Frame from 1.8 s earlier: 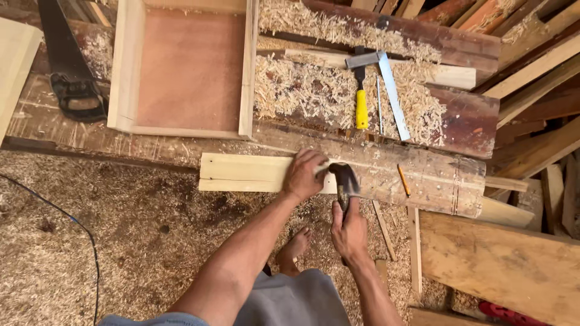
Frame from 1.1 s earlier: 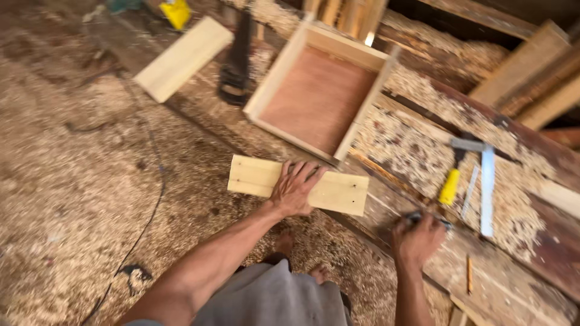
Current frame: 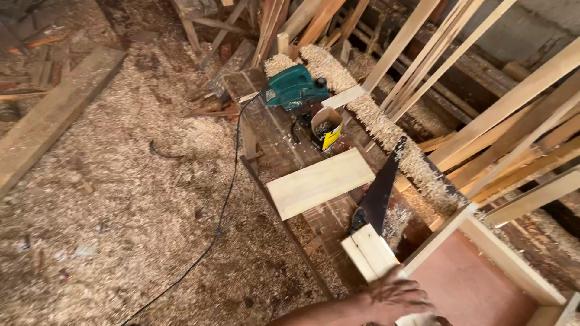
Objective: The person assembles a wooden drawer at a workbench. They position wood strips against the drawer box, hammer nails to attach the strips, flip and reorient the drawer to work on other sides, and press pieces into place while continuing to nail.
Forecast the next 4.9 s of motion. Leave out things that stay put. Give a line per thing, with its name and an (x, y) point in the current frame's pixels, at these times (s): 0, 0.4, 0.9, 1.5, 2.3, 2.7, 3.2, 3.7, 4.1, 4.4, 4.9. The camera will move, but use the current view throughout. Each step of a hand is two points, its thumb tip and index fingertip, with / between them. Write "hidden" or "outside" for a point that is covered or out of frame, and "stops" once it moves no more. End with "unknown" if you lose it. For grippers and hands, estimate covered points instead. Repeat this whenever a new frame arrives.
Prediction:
pale cracked board with nails: (388, 279) (422, 273) (414, 277) stops
left hand: outside/(436, 305) (385, 266)/(394, 239) (341, 175)/(345, 171) (317, 162)/(327, 152) (362, 280)/(371, 283) outside outside outside outside outside outside
right hand: (415, 309)/(433, 289) (420, 313)/(452, 291) (350, 197)/(356, 187) (333, 178)/(338, 175) outside outside outside outside outside outside outside

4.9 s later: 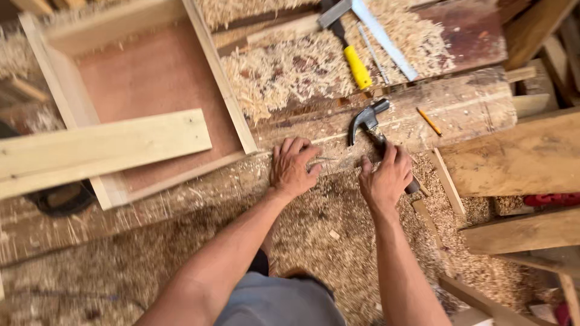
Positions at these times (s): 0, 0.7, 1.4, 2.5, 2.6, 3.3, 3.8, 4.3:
claw hammer: (379, 138) (348, 172) (348, 170) (350, 168) (348, 174) (344, 174) stops
small metal nail: (324, 159) (317, 150) (317, 147) hidden hidden hidden hidden (321, 159)
left hand: (317, 169)/(315, 154) (312, 156)/(305, 141) (314, 161)/(308, 143) (323, 161)/(309, 143) (314, 163)/(309, 141) stops
right hand: (368, 156)/(391, 142) (347, 185)/(346, 186) (349, 185)/(344, 189) (350, 183)/(347, 192) (349, 186)/(347, 192) (345, 187)/(344, 194) (346, 190)/(343, 192) (342, 184)/(338, 187)

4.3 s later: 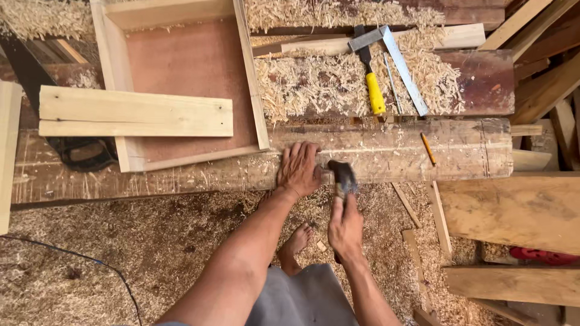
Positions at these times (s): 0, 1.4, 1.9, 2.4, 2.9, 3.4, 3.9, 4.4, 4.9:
claw hammer: (343, 185) (354, 190) (347, 180) (374, 146) (371, 154) (371, 154) (371, 154) (371, 154) (401, 161)
pale cracked board with nails: (136, 114) (136, 114) (136, 114) (136, 114) (136, 114) (141, 108) (216, 178) (304, 178) (329, 171)
small metal nail: (324, 169) (334, 169) (316, 156) (294, 140) (268, 121) (99, 141) (163, 160) (230, 173) (272, 181)
left hand: (315, 170)/(316, 151) (327, 160)/(315, 153) (322, 164)/(328, 151) (323, 173)/(337, 155) (269, 135)/(263, 121) (100, 143)/(98, 137) (164, 159)/(162, 149) (234, 181)/(233, 175) (270, 183)/(274, 178)
right hand: (340, 196)/(336, 198) (347, 200)/(345, 196) (345, 191)/(343, 196) (373, 163)/(387, 155) (279, 121)/(282, 108) (168, 135)/(163, 79) (260, 195)/(257, 146) (355, 186)/(367, 160) (389, 196)/(395, 191)

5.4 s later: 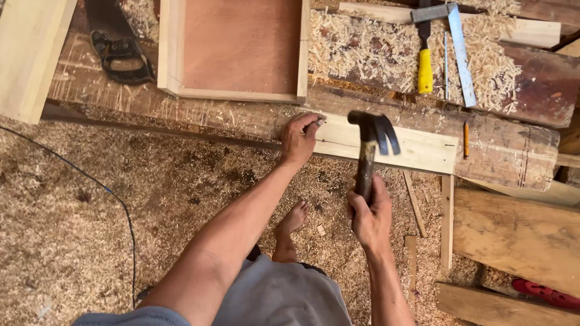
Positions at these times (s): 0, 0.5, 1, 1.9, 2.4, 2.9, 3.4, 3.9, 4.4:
claw hammer: (368, 149) (343, 141) (349, 143) (369, 85) (368, 79) (354, 131) (340, 136) (363, 135) (438, 161)
wooden drawer box: (237, 36) (237, 36) (237, 36) (238, 11) (234, 9) stops
left hand: (319, 122)/(321, 118) (326, 121)/(330, 120) (323, 122)/(329, 121) (264, 105)/(263, 100) (317, 167)/(311, 118) (319, 166)/(315, 113) (318, 163)/(313, 110) (317, 164)/(310, 109) (365, 180)/(378, 141)
right hand: (352, 194)/(354, 183) (342, 171)/(344, 173) (342, 169)/(346, 166) (367, 153)/(401, 128) (366, 117)/(370, 105) (348, 162)/(343, 172) (341, 161)/(338, 171) (354, 165)/(345, 173) (414, 189)/(401, 196)

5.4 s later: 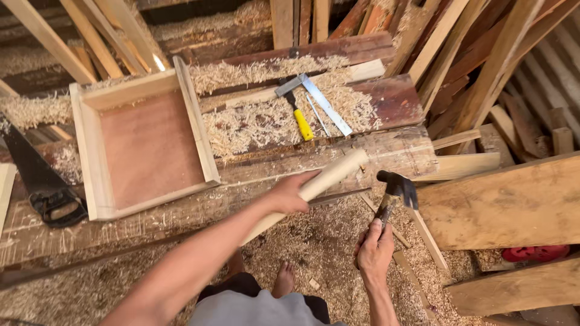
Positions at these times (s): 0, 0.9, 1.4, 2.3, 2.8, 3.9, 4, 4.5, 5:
claw hammer: (391, 197) (305, 176) (304, 180) (251, 184) (248, 163) (286, 164) (291, 169) (276, 190) (276, 190)
pale cracked board with nails: (302, 195) (189, 175) (184, 174) (177, 164) (163, 165) (168, 166) (153, 163) (168, 198) (230, 221)
wooden drawer box: (143, 143) (143, 143) (143, 143) (143, 143) (143, 143) (143, 143) (143, 143) (143, 143) (154, 139)
left hand: (302, 210)/(313, 172) (180, 178)/(211, 172) (185, 157)/(193, 155) (173, 149)/(156, 188) (139, 154)/(148, 182) (139, 154)/(149, 171) (127, 151)/(131, 161) (189, 195)/(186, 177) (173, 201)/(178, 187)
right hand: (377, 219)/(369, 229) (313, 202)/(323, 193) (307, 214)/(315, 205) (254, 207)/(260, 210) (250, 190)/(256, 196) (286, 187)/(296, 190) (296, 189)/(306, 190) (188, 200)/(166, 165) (255, 222)/(256, 214)

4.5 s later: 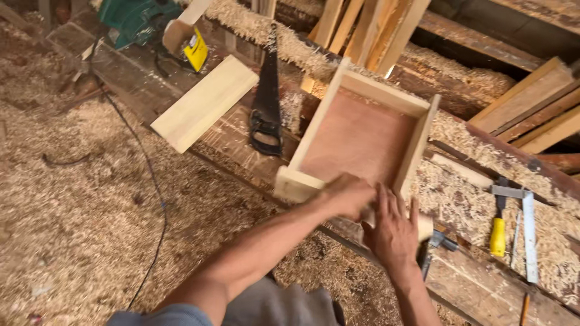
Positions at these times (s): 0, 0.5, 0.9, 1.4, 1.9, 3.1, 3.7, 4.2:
pale cracked board with nails: (352, 205) (365, 256) (364, 280) (362, 273) outside (384, 286) (375, 271) (405, 263)
wooden drawer box: (361, 140) (362, 142) (368, 140) (392, 150) (401, 203) (386, 247) (371, 259) (391, 289)
left hand: (359, 211)/(366, 195) (338, 201)/(347, 192) (341, 189)/(343, 188) (435, 125)/(397, 121) (438, 190)/(403, 186) (416, 293)/(379, 258) (400, 263)/(356, 245) (429, 242)/(452, 205)
right hand: (365, 220)/(382, 186) (382, 275)/(391, 271) (385, 294)/(391, 293) (385, 297)/(401, 297) outside outside/(455, 294) outside outside/(548, 283)

